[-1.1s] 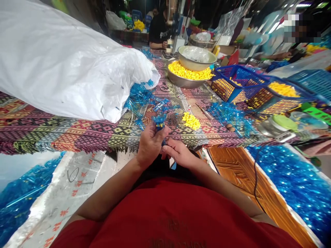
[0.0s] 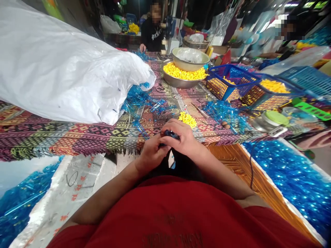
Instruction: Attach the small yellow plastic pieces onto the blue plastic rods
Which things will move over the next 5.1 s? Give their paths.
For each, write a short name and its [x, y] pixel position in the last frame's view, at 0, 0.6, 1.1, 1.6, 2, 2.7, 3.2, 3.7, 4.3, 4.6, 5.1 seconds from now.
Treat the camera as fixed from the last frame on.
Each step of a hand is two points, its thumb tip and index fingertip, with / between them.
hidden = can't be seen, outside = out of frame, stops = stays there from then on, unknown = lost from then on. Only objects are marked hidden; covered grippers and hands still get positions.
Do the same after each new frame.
bundle of blue plastic rods: [170, 136] [167, 136] [166, 125] [171, 136] [175, 141] [69, 138] hidden hidden hidden hidden hidden
bundle of blue plastic rods: [139, 127] [139, 127] [139, 127] [139, 127] [139, 127] [139, 127] [139, 127] [139, 118] [148, 133] stops
left hand: [169, 147]/[170, 145] [164, 142]/[165, 137] [156, 135]/[153, 125] [170, 139]/[172, 135] [175, 145]/[177, 142] [83, 147]/[77, 144] [93, 139]/[93, 136] [142, 122]/[134, 112] [155, 129]/[150, 125] stops
right hand: [162, 141]/[160, 132] [167, 142]/[163, 131] [179, 127]/[178, 122] [172, 140]/[169, 130] [175, 145]/[171, 140] [177, 127]/[176, 123] [173, 129]/[172, 127] [175, 129]/[173, 128] [184, 124]/[184, 126] [183, 124]/[183, 127] [186, 126]/[183, 129]

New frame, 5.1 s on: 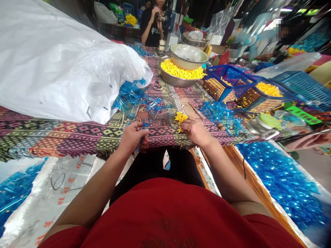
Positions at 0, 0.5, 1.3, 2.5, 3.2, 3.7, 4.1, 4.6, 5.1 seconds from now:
bundle of blue plastic rods: [143, 134] [145, 139] [155, 144] [154, 142] [155, 146] [156, 137] [148, 135] [150, 133] [150, 132]
left hand: [150, 130]/[147, 126] [152, 134]/[150, 132] [162, 143]/[160, 140] [156, 141]/[159, 142] [158, 141]/[160, 139] [159, 138]/[160, 141] [152, 128]/[153, 132] stops
right hand: [182, 127]/[179, 130] [180, 130]/[178, 132] [161, 139]/[157, 142] [161, 140]/[153, 140] [163, 137]/[157, 137] [163, 139]/[155, 137] [176, 126]/[175, 127] [169, 125]/[171, 127] [166, 125]/[166, 127]

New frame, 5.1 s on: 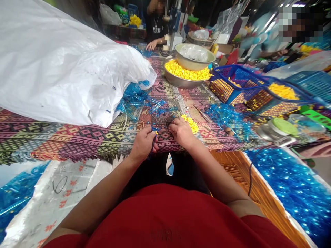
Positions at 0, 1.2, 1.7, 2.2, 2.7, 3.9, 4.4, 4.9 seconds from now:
bundle of blue plastic rods: [154, 138] [144, 141] [139, 139] [151, 136] [158, 140] [160, 144] [161, 143] [164, 142]
left hand: [156, 133]/[156, 137] [147, 130]/[147, 134] [141, 130]/[141, 134] [152, 137]/[154, 139] [158, 142]/[159, 147] [162, 148]/[162, 150] [162, 147]/[164, 149] [166, 145]/[167, 148]
right hand: [170, 129]/[170, 131] [169, 131]/[166, 130] [155, 128]/[155, 130] [158, 139]/[159, 135] [164, 140]/[162, 141] [169, 145]/[162, 142] [168, 145]/[161, 140] [172, 142]/[166, 140]

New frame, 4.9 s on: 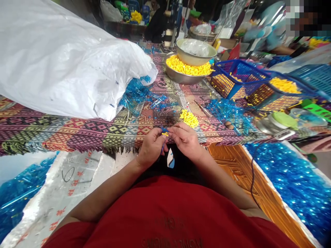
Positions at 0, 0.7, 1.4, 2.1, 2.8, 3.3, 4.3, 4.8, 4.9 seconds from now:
bundle of blue plastic rods: [164, 133] [166, 140] [161, 132] [163, 134] [158, 133] [160, 140] [154, 129] [167, 135] [168, 136]
left hand: [166, 136]/[167, 138] [168, 135]/[173, 134] [164, 136]/[167, 138] [163, 137]/[166, 138] [161, 137]/[161, 139] [162, 138]/[163, 141] [157, 126]/[157, 129] [169, 136]/[169, 140] [170, 137]/[169, 143]
right hand: [172, 133]/[166, 131] [175, 134]/[167, 134] [163, 136]/[162, 136] [166, 139]/[161, 138] [159, 137]/[160, 139] [170, 132]/[164, 131] [208, 120]/[209, 124] [179, 136]/[176, 136] [177, 138]/[175, 139]

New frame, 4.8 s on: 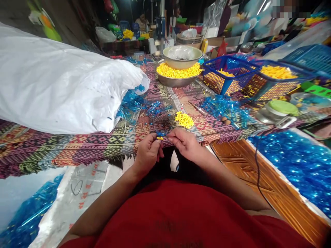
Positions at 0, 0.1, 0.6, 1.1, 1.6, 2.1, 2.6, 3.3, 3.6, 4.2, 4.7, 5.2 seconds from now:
bundle of blue plastic rods: [160, 140] [161, 141] [162, 143] [152, 136] [160, 137] [154, 137] [145, 134] [132, 138] [130, 139] [121, 136] stops
small bunch of loose blue plastic rods: [155, 107] [155, 107] [155, 107] [155, 107] [155, 107] [155, 107] [155, 107] [155, 107] [155, 107] [151, 112] [138, 124] [137, 127]
left hand: [162, 140]/[163, 145] [162, 142]/[162, 147] [161, 146]/[163, 143] [154, 137]/[155, 140] [163, 140]/[163, 140] [154, 139]/[157, 143] [148, 134]/[148, 135] [133, 131]/[133, 129] [132, 132]/[131, 130] [121, 128]/[121, 127] stops

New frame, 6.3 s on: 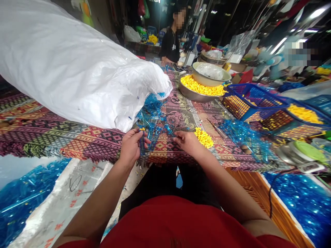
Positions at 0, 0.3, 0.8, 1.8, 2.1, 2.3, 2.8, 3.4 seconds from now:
bundle of blue plastic rods: [142, 141] [142, 141] [141, 141] [142, 142] [139, 142] [127, 138] [129, 144] [161, 156]
small bunch of loose blue plastic rods: [170, 132] [164, 127] [174, 133] [174, 142] [176, 140] [165, 133] [169, 134] [189, 144]
left hand: [145, 132]/[143, 131] [145, 132]/[143, 131] [144, 132]/[142, 131] [146, 132]/[143, 132] [141, 133]/[140, 132] [130, 132]/[128, 131] [131, 135]/[129, 134] [166, 147]/[164, 145]
right hand: [174, 138]/[173, 136] [169, 137]/[165, 132] [179, 139]/[171, 133] [175, 144]/[169, 141] [182, 146]/[173, 139] [160, 145]/[159, 140] [167, 140]/[168, 132] [186, 142]/[182, 136]

